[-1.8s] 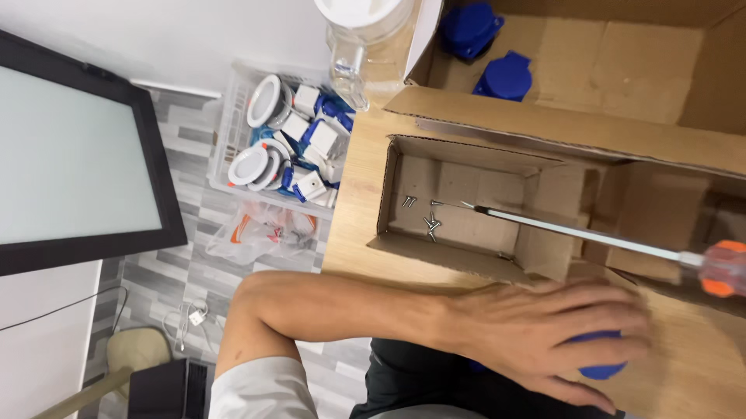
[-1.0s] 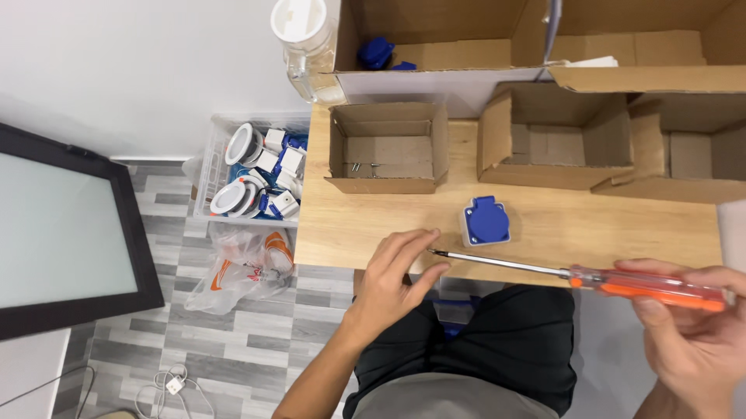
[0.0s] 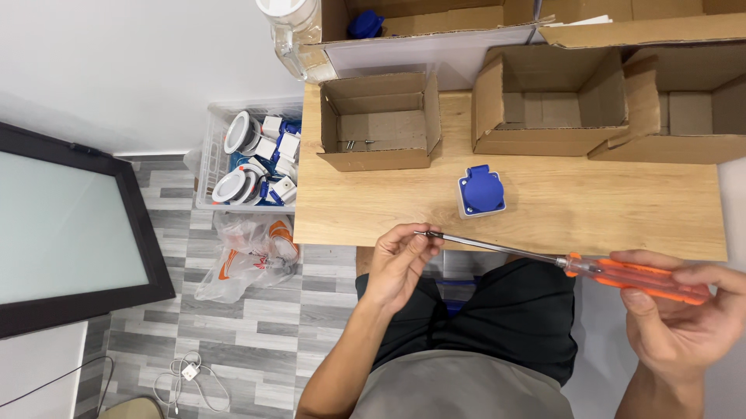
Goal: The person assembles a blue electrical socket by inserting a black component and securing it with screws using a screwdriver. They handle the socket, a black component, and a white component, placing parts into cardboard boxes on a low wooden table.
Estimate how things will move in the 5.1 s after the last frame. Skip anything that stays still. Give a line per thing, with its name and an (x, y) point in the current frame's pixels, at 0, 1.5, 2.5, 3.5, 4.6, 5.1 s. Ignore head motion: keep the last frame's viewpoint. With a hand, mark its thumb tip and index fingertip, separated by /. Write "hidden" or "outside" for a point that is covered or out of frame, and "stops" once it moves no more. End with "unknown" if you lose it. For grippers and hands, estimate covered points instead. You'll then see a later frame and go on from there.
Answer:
orange-handled screwdriver: (577, 265) (714, 285) (623, 135) (589, 112) hidden hidden
small metal screw: (420, 233) (512, 278) (568, 197) hidden hidden hidden
left hand: (428, 246)/(428, 236) (513, 296)/(517, 273) (517, 232)/(515, 181) (524, 231)/(522, 191) (523, 229)/(519, 175) (527, 227)/(520, 177)
right hand: (631, 295)/(686, 284) outside (604, 135)/(672, 63) (540, 101)/(592, 24) unknown

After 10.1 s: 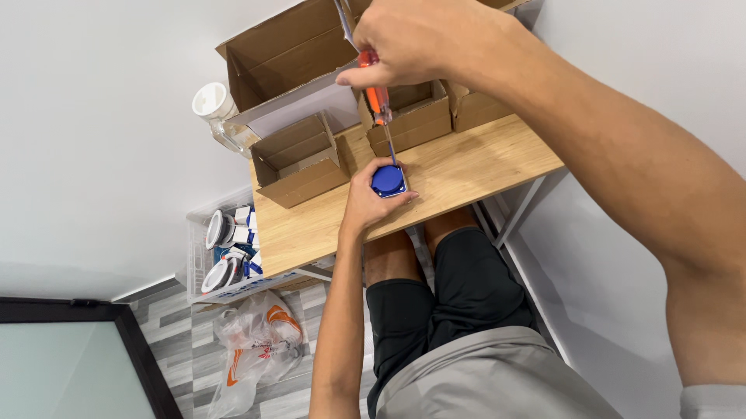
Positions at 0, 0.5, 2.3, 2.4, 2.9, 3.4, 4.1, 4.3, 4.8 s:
orange-handled screwdriver: (380, 107) (379, 100) (416, 78) (420, 89) (434, 110) (462, 115) (437, 166) stops
blue socket with white housing: (388, 180) (388, 180) (388, 181) (388, 180) (387, 182) (375, 196) (373, 195) (367, 188) (362, 188)
left hand: (420, 200)/(402, 174) (421, 200)/(404, 172) (420, 201)/(401, 172) (421, 200)/(400, 172) (421, 199)/(400, 171) (372, 207)/(365, 179) (386, 216)/(373, 180) (383, 214)/(367, 179) (379, 191)/(362, 167)
right hand: (345, 88)/(402, 68) (401, 67)/(366, 87) (397, 55)/(435, 58) (401, 72)/(438, 68) (423, 92)/(453, 89) (479, 96)/(499, 102) (472, 170)/(473, 156) stops

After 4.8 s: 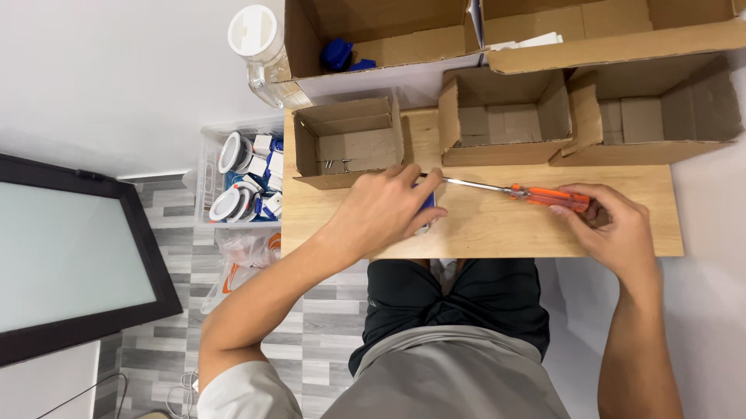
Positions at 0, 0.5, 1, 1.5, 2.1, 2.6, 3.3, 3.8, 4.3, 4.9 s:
orange-handled screwdriver: (518, 191) (517, 190) (517, 187) (520, 191) (533, 187) (526, 185) (508, 188) stops
blue socket with white housing: (427, 209) (426, 206) (423, 219) (415, 184) (128, 121) (265, 175) hidden hidden hidden hidden
left hand: (446, 219)/(435, 182) (404, 221)/(441, 215) (421, 249)/(432, 216) (429, 234)/(404, 168) (133, 136)/(114, 116) (286, 179)/(263, 170) (248, 99)/(241, 91) (395, 56)/(376, 4) (376, 70)/(366, 58) (390, 54)/(386, 68)
right hand: (559, 213)/(566, 199) (562, 210)/(569, 198) (562, 210)/(569, 197) (561, 216)/(566, 201) (571, 204)/(580, 192) (566, 203)/(577, 189) (551, 217)/(557, 202) stops

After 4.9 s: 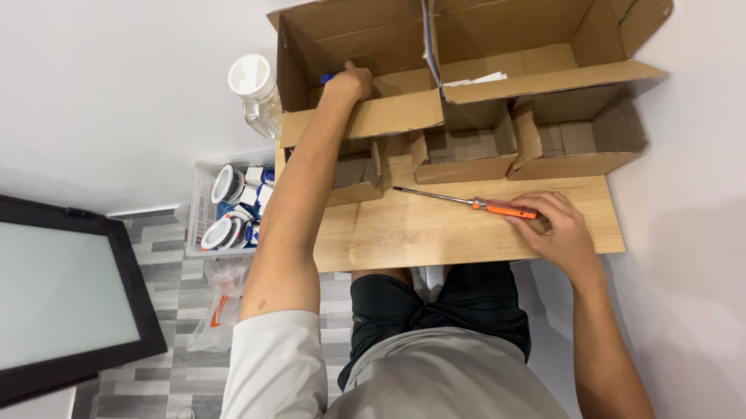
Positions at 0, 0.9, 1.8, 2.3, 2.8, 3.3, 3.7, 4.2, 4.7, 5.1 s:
blue socket with black core: hidden (396, 202) (424, 234) (418, 230) (417, 227) (421, 229) stops
black square gasket: hidden hidden hidden (467, 235) (422, 257) (421, 229) stops
left hand: (369, 94)/(367, 106) (401, 214)/(410, 194) (436, 255)/(446, 249) (420, 262)/(416, 239) (415, 249)/(419, 248) (414, 241)/(416, 241) (413, 243)/(416, 240) (414, 243)/(414, 240) (414, 245)/(414, 243) (411, 247)/(414, 250)
right hand: (512, 223)/(514, 211) (575, 154)/(574, 138) (574, 144)/(590, 137) (474, 255)/(493, 237) (437, 265)/(440, 243) (442, 238)/(434, 235) (439, 235)/(430, 233) (437, 235)/(431, 235) (441, 236)/(433, 238) (443, 238)/(435, 243)

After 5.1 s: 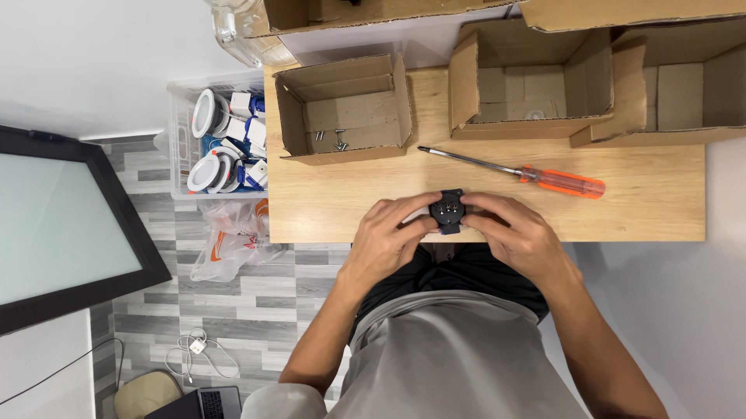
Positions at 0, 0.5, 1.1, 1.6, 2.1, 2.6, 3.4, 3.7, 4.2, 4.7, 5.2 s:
blue socket with black core: (448, 211) (449, 212) (450, 220) (451, 215) (424, 195) (423, 193) (422, 197) (418, 197) (410, 191) (411, 213) (409, 206)
black square gasket: (448, 211) (449, 213) (450, 220) (451, 215) (424, 197) (423, 193) (422, 197) (418, 197) (410, 191) (411, 213) (410, 205)
white plastic housing: outside outside outside outside outside outside outside outside (517, 190) (470, 225) (465, 213)
left hand: (435, 227)/(438, 231) (448, 238)/(441, 225) (443, 239)/(445, 205) (440, 213)/(443, 202) (448, 219)/(435, 169) (447, 216)/(435, 172) (447, 219)/(432, 174) (440, 221)/(429, 175) (420, 234)/(404, 163) (419, 253)/(399, 185) (405, 233)/(399, 188)
right hand: (477, 219)/(465, 224) (476, 211)/(469, 200) (468, 213)/(463, 207) (467, 211)/(464, 204) (539, 61)/(535, 57) (561, 2)/outside outside outside (516, 232)/(539, 153) (456, 252)/(470, 198) (440, 244)/(472, 187)

